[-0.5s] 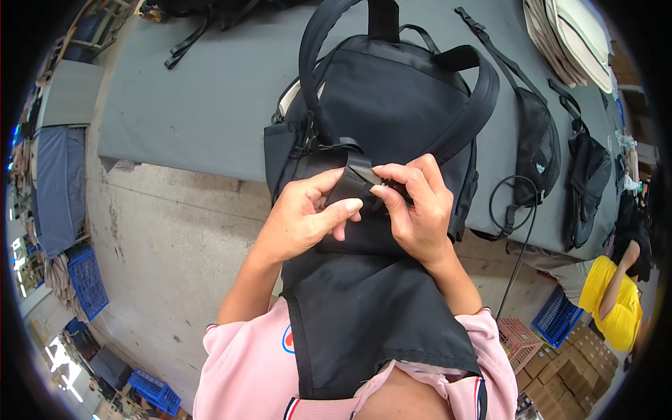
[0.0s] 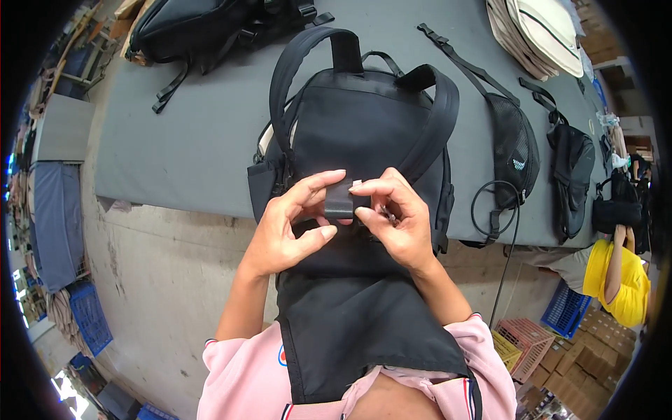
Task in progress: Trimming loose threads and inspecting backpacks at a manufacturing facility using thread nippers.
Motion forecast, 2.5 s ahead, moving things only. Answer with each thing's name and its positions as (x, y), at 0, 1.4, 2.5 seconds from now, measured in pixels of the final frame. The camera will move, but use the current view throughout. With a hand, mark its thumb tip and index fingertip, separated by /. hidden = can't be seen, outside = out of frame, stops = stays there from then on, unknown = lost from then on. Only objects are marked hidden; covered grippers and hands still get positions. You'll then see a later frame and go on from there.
thread nippers: (384, 213) (368, 195) (315, 224)
left hand: (337, 222)/(343, 182) (334, 195)/(339, 189) (289, 210)/(279, 225)
right hand: (356, 219)/(353, 191) (371, 199)/(377, 188) (315, 228)/(307, 212)

